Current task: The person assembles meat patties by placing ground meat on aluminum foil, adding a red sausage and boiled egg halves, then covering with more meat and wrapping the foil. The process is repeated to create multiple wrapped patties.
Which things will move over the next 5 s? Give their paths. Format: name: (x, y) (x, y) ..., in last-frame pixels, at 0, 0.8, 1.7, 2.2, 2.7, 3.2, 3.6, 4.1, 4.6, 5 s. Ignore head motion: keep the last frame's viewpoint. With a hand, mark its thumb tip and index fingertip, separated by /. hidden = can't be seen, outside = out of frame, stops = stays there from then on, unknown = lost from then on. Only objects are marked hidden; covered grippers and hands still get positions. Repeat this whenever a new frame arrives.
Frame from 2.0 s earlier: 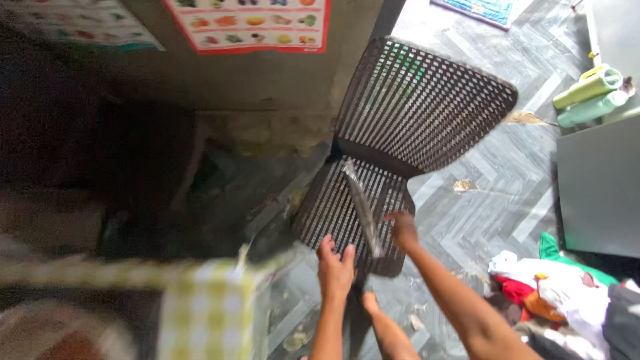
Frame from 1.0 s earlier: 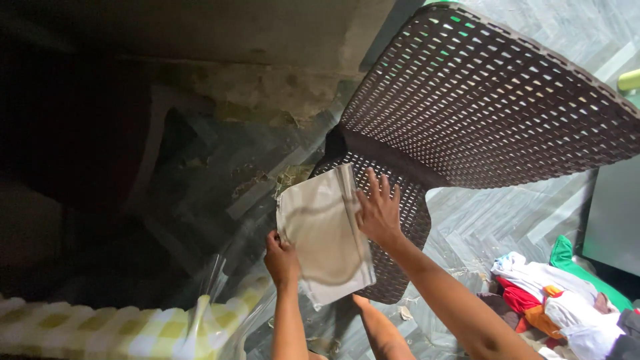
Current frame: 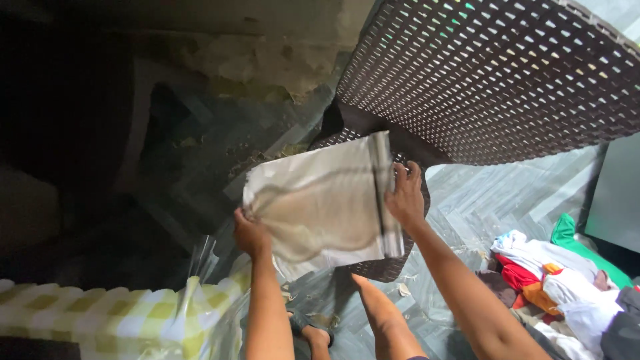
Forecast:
aluminum foil roll: (388, 194) (395, 198) (404, 206) (413, 201) (419, 204) (444, 150) stops
aluminum foil sheet: (315, 208) (322, 220) (319, 226) (326, 215) (315, 275) (346, 348) outside outside outside outside
left hand: (251, 217)/(241, 207) (259, 208)/(243, 196) (366, 155)/(368, 160) (284, 234)/(252, 238) (249, 327)/(245, 328) outside outside/(207, 354) outside outside outside
right hand: (384, 193)/(393, 165) (383, 188)/(396, 167) (386, 202)/(397, 182) (403, 198)/(419, 174) (411, 192)/(435, 175) (359, 195)/(362, 153) outside outside (301, 359)/(270, 346) (323, 320)/(322, 299)

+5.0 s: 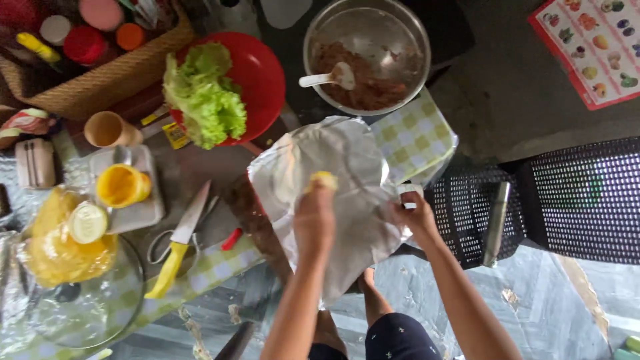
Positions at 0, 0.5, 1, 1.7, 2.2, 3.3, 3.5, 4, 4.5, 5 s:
aluminum foil sheet: (328, 202) (336, 205) stops
margarine-smeared plastic piece: (322, 182) (353, 195) (361, 195) (168, 204) (112, 199) stops
white plastic serving spoon: (329, 77) (329, 77) (329, 77) (329, 77) (329, 77) (363, 94) (361, 85) (309, 119) (313, 203) (323, 126)
large ground meat portion: hidden hidden hidden hidden hidden (391, 98) (394, 89) (342, 116) (333, 202) (340, 211)
left hand: (323, 197)/(323, 187) (367, 201)/(363, 192) (374, 208)/(373, 199) (170, 215)/(154, 199) (264, 119)/(263, 100) (353, 90)/(359, 91) (348, 91)/(357, 81) (294, 137)/(301, 123) (304, 215)/(306, 201) (302, 150)/(303, 137)
right hand: (395, 205)/(402, 198) (394, 203)/(400, 196) (398, 201)/(403, 194) (408, 179)/(416, 168) (414, 147)/(420, 133) (412, 114)/(411, 113) (411, 114)/(411, 114) (411, 124)/(412, 115) (361, 214)/(348, 203) (374, 206)/(367, 195)

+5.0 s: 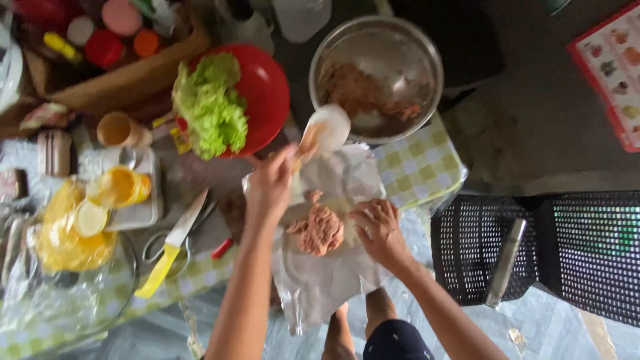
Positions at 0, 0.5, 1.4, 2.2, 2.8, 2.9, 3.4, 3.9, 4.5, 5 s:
aluminum foil sheet: (320, 235) (320, 235) (320, 235) (320, 235) (320, 235) (320, 235) (320, 235) (325, 257) (321, 223) (326, 218)
white plastic serving spoon: (313, 140) (354, 104) stops
red sausage strip: (236, 202) (236, 202) (236, 202) (236, 202) (236, 202) (236, 202) (236, 202) (236, 202) (248, 195) (326, 227)
left hand: (290, 161)/(293, 147) (307, 197)/(340, 186) (305, 183)/(304, 176) (271, 231)/(268, 214) (315, 238)/(315, 222) (312, 238)/(311, 224) (246, 220)/(221, 203) (249, 216)/(242, 206) (248, 202)/(252, 200) (326, 244)/(329, 231)
right hand: (357, 227)/(350, 215) (354, 232)/(344, 220) (361, 232)/(350, 215) (348, 240)/(333, 218) (346, 240)/(329, 224) (349, 235)/(333, 221) (332, 231)/(310, 223) (342, 222)/(335, 226) (331, 164)/(322, 152) (361, 241)/(348, 227)

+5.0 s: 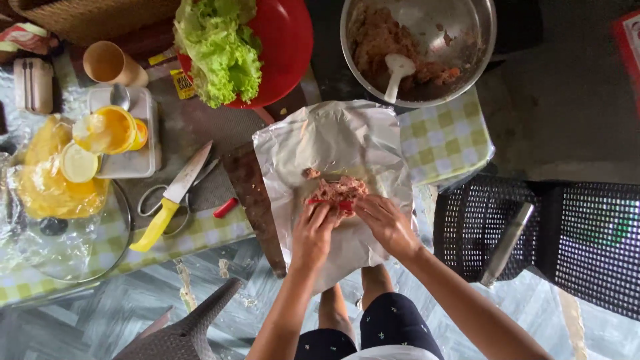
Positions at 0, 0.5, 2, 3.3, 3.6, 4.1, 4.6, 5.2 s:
aluminum foil sheet: (335, 192) (335, 192) (340, 231) (346, 211) (343, 212) (334, 205) stops
boiled egg wedge: (274, 185) (274, 185) (274, 185) (303, 206) hidden hidden hidden hidden
boiled egg wedge: (277, 174) (277, 174) (277, 174) (279, 178) (282, 173) (332, 198) (335, 201) (339, 205)
left hand: (333, 221)/(336, 208) (316, 205)/(318, 192) (265, 189)/(260, 165) (306, 210)/(305, 199) (319, 208)/(322, 194) (321, 213)/(325, 200) (332, 205)/(335, 194) (388, 93)/(386, 65)
right hand: (368, 221)/(356, 206) (358, 209)/(353, 198) (357, 215)/(352, 209) (266, 172)/(259, 165) (274, 166)/(274, 163) (333, 197)/(335, 183) (347, 203)/(342, 196) (366, 190)/(364, 177)

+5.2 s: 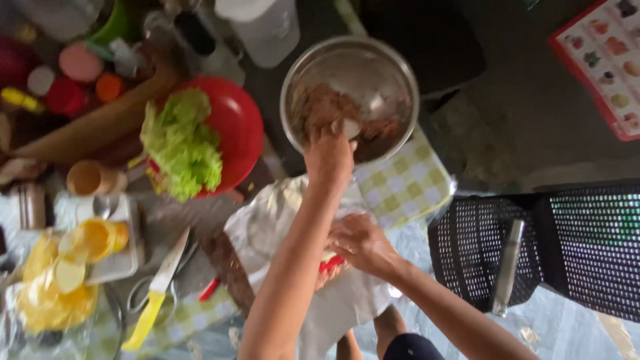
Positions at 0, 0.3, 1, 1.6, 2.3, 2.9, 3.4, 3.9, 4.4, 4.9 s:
white plastic serving spoon: (345, 135) (348, 126) (340, 140) (294, 253) (325, 123) (310, 124) stops
large ground meat portion: (330, 268) (330, 268) (330, 268) (330, 268) (318, 268) (311, 258) (314, 266) (319, 261) (313, 267) (305, 267)
small ground meat portion: hidden hidden (370, 135) (316, 250) (322, 250) (310, 244) (319, 250) (318, 249) hidden hidden
left hand: (348, 146)/(341, 122) (334, 136)/(334, 136) (327, 148)/(338, 148) (273, 278)/(289, 255) (319, 151)/(313, 124) (286, 267)/(282, 259) (335, 177)/(335, 150) (316, 277)/(301, 245) (312, 285)/(299, 255) (307, 280)/(292, 257)
right hand: (342, 241)/(336, 230) (393, 165)/(398, 151) (396, 149)/(394, 128) (332, 270)/(320, 257) (318, 267)/(313, 253) (333, 254)/(324, 239) (325, 271)/(313, 236) (327, 267)/(320, 247) (309, 271)/(299, 246) (309, 270)/(302, 249)

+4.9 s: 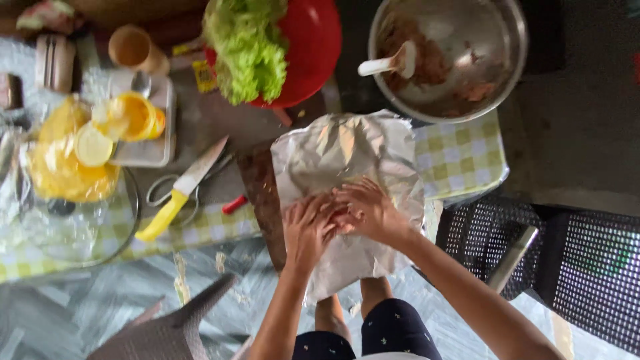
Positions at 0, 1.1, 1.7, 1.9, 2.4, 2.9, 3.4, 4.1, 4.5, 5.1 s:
large ground meat portion: (340, 213) (368, 196) (356, 210) (356, 211) (355, 208) (353, 212) (368, 208) (366, 211) (348, 216) (343, 215)
left hand: (339, 225)/(333, 198) (355, 179)/(362, 172) (340, 215)/(344, 194) (353, 219)/(347, 192) (350, 212)/(336, 186) (348, 231)/(346, 198) (373, 216)/(366, 185) (358, 218)/(350, 192) (340, 210)/(339, 197) (332, 235)/(319, 204)
right hand: (342, 217)/(341, 194) (406, 190)/(404, 173) (366, 201)/(360, 186) (368, 208)/(359, 198) (364, 209)/(361, 183) (365, 232)/(358, 200) (391, 220)/(391, 199) (383, 220)/(383, 195) (352, 213)/(347, 201) (350, 237)/(349, 198)

